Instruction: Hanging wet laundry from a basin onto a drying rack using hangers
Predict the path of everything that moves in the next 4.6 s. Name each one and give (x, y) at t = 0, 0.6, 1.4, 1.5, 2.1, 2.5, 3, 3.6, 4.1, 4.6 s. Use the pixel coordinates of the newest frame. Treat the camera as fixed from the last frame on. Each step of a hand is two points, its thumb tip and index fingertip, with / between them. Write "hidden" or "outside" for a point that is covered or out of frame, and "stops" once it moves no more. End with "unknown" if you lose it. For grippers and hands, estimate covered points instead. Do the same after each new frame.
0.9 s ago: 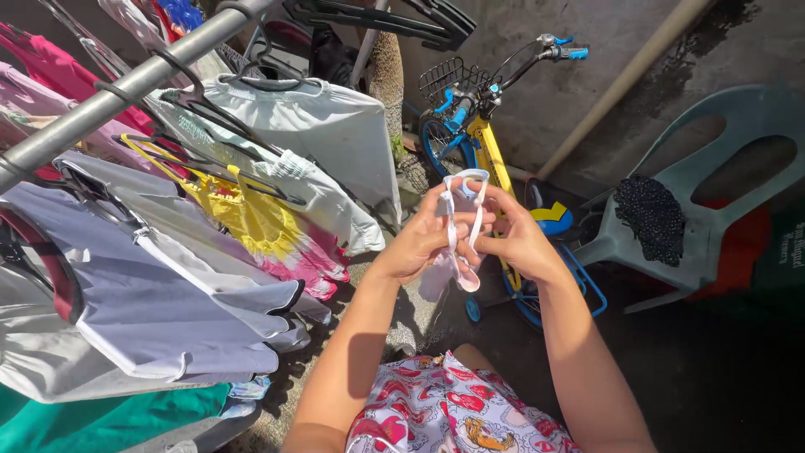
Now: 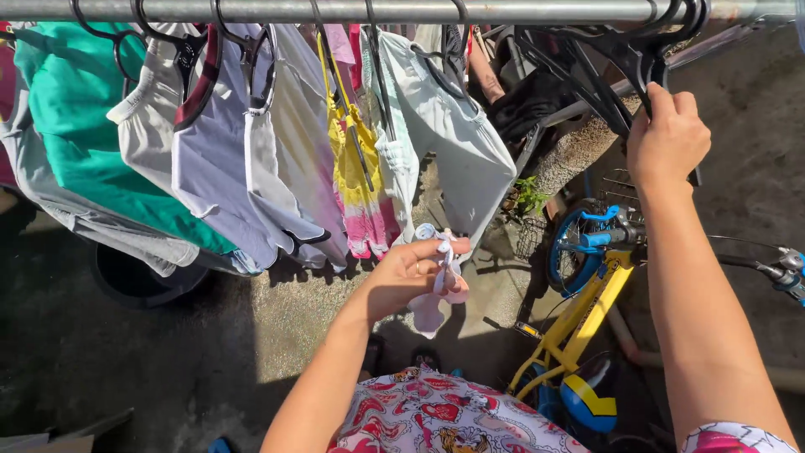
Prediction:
small pale pink strappy garment: (434, 287) (418, 269) (352, 329) (322, 325) outside outside outside outside (216, 318) (271, 288)
black plastic hanger: (639, 63) (637, 228) (422, 258) (365, 276) (99, 352) outside outside outside (207, 280) (276, 287)
left hand: (456, 281)/(469, 248) (442, 261)/(443, 220) (360, 298)/(362, 300) (322, 313)/(325, 323) (41, 435)/(44, 443) outside outside outside (196, 258)/(206, 250) (320, 315)/(329, 305)
right hand: (650, 114)/(649, 89) (731, 244)/(708, 222) (461, 277)/(459, 277) (380, 286)/(384, 280) (169, 353)/(168, 360) (171, 344)/(157, 307) (67, 378)/(48, 339) (144, 356)/(128, 329) (293, 290)/(291, 277) (320, 352)/(326, 328)

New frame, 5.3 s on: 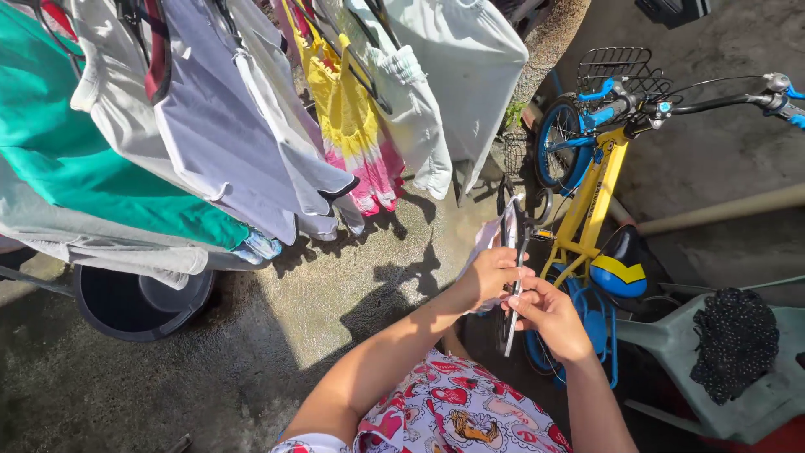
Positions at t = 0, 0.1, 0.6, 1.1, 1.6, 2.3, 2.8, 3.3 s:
small pale pink strappy garment: (491, 242) (520, 220) (538, 38) outside outside outside hidden hidden
black plastic hanger: (517, 258) (538, 236) (571, 11) outside outside outside hidden hidden
left hand: (525, 271)/(527, 258) (543, 247)/(545, 233) (583, 60)/(577, 45) outside outside (408, 98)/(397, 48) (169, 315)/(138, 285) (71, 374)/(43, 354)
right hand: (512, 299)/(513, 285) (533, 270)/(534, 258) (590, 82)/(579, 74) outside outside (411, 96)/(399, 55) (180, 310)/(150, 289) (84, 369)/(51, 357)

